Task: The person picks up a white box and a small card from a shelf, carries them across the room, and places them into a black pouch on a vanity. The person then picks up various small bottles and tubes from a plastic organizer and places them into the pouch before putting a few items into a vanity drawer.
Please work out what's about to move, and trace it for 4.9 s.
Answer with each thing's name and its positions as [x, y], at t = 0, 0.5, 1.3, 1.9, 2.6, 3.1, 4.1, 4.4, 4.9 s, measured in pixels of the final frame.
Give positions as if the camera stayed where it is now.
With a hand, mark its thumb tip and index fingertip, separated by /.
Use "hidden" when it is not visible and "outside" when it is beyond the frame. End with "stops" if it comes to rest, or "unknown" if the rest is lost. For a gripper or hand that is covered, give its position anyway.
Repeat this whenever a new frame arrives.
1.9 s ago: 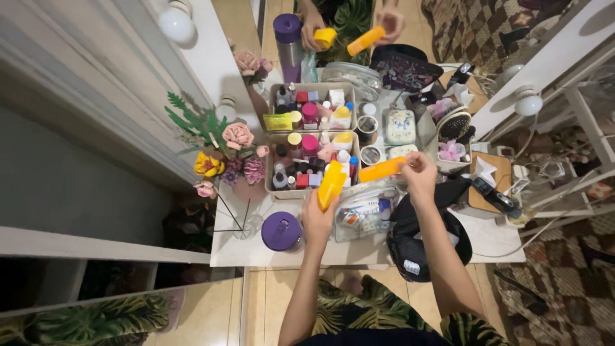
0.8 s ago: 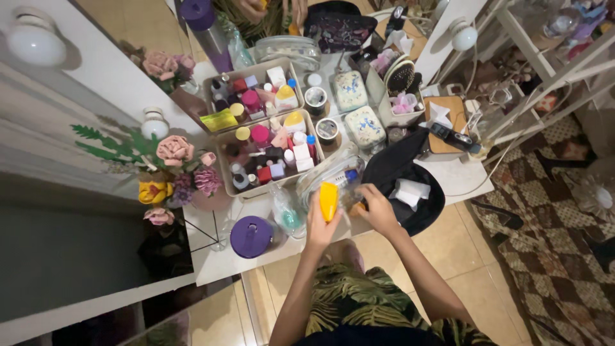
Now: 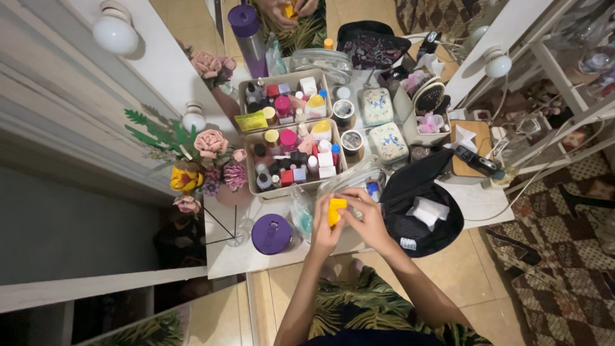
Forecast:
small yellow box: [336, 211] [335, 207] [325, 196] [314, 161] [313, 168] stops
small lavender box: [299, 175] [299, 175] [299, 175] [299, 175] [299, 175] [320, 176] [365, 210] [383, 224] [399, 235]
left hand: [342, 217]/[331, 194] [342, 213]/[324, 187] [336, 204]/[311, 177] [315, 198]/[277, 181] [311, 195]/[273, 183] [325, 188]/[301, 168] [373, 222]/[362, 200] [395, 236]/[382, 216] [415, 254]/[401, 235]
right hand: [342, 211]/[341, 196] [342, 199]/[336, 192] [325, 202]/[319, 186] [319, 165]/[314, 145] [306, 175]/[299, 167] [322, 177]/[315, 159] [383, 227]/[380, 215] [412, 246]/[405, 237] [427, 247]/[419, 239]

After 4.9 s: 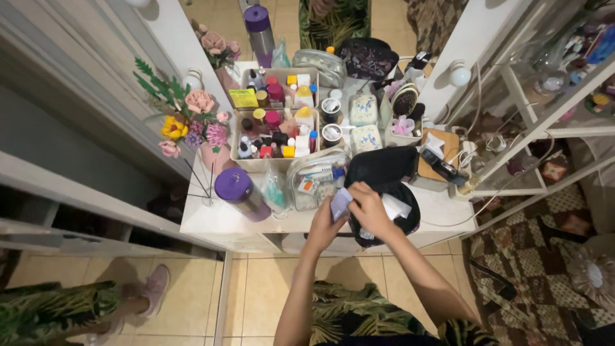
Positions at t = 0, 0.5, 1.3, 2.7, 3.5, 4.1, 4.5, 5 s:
small lavender box: [340, 203] [341, 215] [285, 219] [320, 208] [288, 178] [276, 141] [277, 155] [279, 154]
left hand: [346, 217]/[337, 199] [334, 230]/[331, 208] [298, 227]/[286, 219] [328, 218]/[310, 192] [290, 183]/[272, 155] [243, 139]/[236, 119] [255, 145]/[252, 129] [253, 146]/[253, 132]
right hand: [351, 205]/[346, 198] [347, 221]/[344, 212] [320, 212]/[319, 198] [327, 194]/[322, 191] [287, 174]/[283, 163] [271, 143]/[266, 125] [273, 155]/[269, 148] [270, 127]/[265, 117]

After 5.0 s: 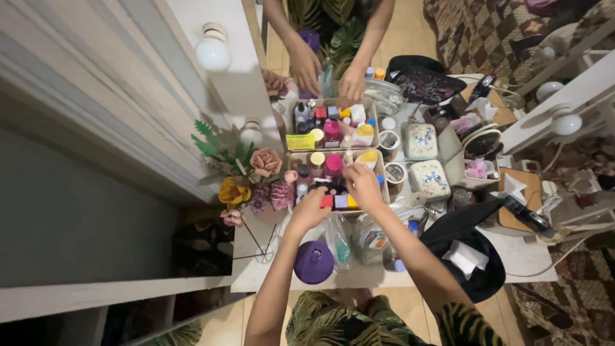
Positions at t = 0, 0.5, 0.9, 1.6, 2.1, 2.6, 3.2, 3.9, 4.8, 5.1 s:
pale pink squeeze tube: [353, 172] [353, 172] [353, 172] [351, 170] [359, 158] [325, 163] [320, 185] [320, 178] [410, 209] [460, 246]
hot pink tube with blue end: hidden hidden hidden hidden hidden hidden hidden hidden [444, 224] [443, 241]
left hand: [329, 208]/[326, 189] [323, 208]/[314, 187] [340, 202]/[331, 182] [339, 201]/[331, 183] [355, 188]/[344, 160] [346, 184]/[338, 174] [339, 205]/[336, 196] [338, 198]/[331, 191] [425, 240]/[421, 216] [479, 274]/[475, 257]
right hand: [346, 184]/[341, 173] [334, 154]/[330, 143] [363, 156]/[360, 153] [359, 165]/[353, 158] [383, 138]/[383, 134] [382, 165]/[381, 162] [386, 186]/[380, 177] [363, 178]/[363, 172] [464, 201]/[462, 202] [491, 240]/[490, 238]

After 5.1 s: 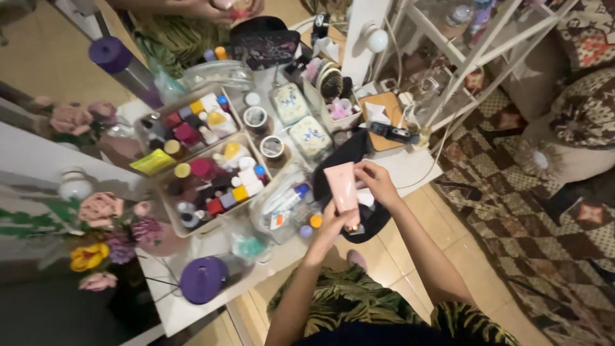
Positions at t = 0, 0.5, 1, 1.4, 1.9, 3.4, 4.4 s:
orange tube: [315, 220] [315, 220] [315, 220] [317, 219] [366, 198] [365, 203] [365, 203]
lavender tube: [306, 231] [306, 231] [306, 231] [307, 230] [343, 211] hidden hidden
pale pink squeeze tube: [343, 190] [350, 204] [348, 199] [343, 196] stops
hot pink tube with blue end: [321, 195] [342, 206] [342, 206] [342, 206] hidden hidden hidden
left hand: [355, 212]/[351, 197] [367, 210]/[354, 205] [348, 224]/[334, 215] [315, 228]/[302, 224] [350, 208]/[335, 204] [205, 241]/[189, 234] [205, 227]/[196, 215]
right hand: [357, 175]/[356, 174] [377, 201]/[372, 186] [360, 206]/[354, 192] [319, 226]/[313, 213] [363, 193]/[360, 177] [232, 216]/[217, 207] [259, 161]/[257, 158]

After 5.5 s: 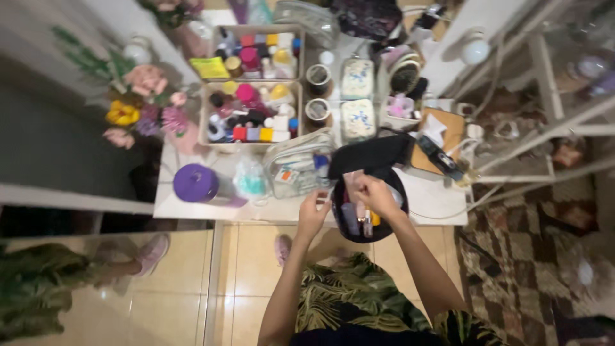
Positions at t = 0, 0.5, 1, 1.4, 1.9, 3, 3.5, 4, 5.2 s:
small pink bottle with white cap: [361, 207] [363, 214] [365, 222] stops
white bottle with yellow cap: [279, 94] [279, 94] [279, 94] [279, 94] [279, 94] [273, 93] [279, 67] [324, 109] [319, 103]
left hand: [330, 202]/[326, 194] [264, 191]/[261, 183] [172, 168]/[170, 155] [189, 148]/[185, 136] [220, 136]/[216, 124] [229, 135]/[223, 117] [231, 138]/[227, 120] [248, 138]/[246, 119] [268, 110]/[268, 106]
right hand: [355, 193]/[355, 186] [290, 166]/[290, 163] [256, 144]/[258, 143] [266, 128]/[266, 125] [268, 101]/[266, 87] [269, 87]/[262, 72] [279, 59]/[278, 42] [323, 104]/[323, 88] [324, 98]/[324, 84]

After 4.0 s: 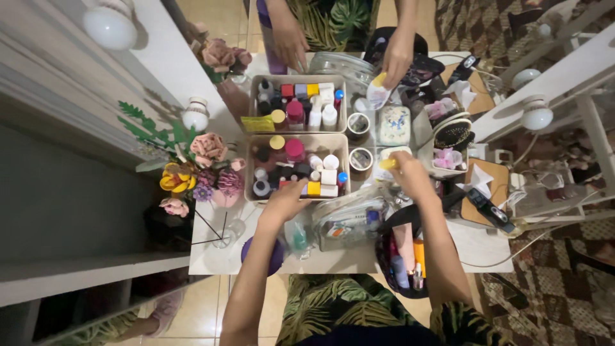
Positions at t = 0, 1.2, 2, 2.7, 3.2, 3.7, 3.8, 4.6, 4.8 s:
left hand: [310, 202]/[306, 181] [318, 164]/[318, 160] [316, 147]/[314, 143] [283, 179]/[279, 169] [267, 199]/[258, 186] [267, 198]/[256, 184] [267, 198]/[256, 183] [270, 200]/[256, 183] [270, 202]/[257, 184]
right hand: [391, 169]/[392, 155] [392, 163]/[392, 149] [388, 170]/[395, 159] [317, 176]/[312, 165] [311, 165]/[307, 161] [325, 165]/[324, 154] [325, 167]/[325, 156] [321, 172]/[320, 164] [321, 175]/[320, 166]

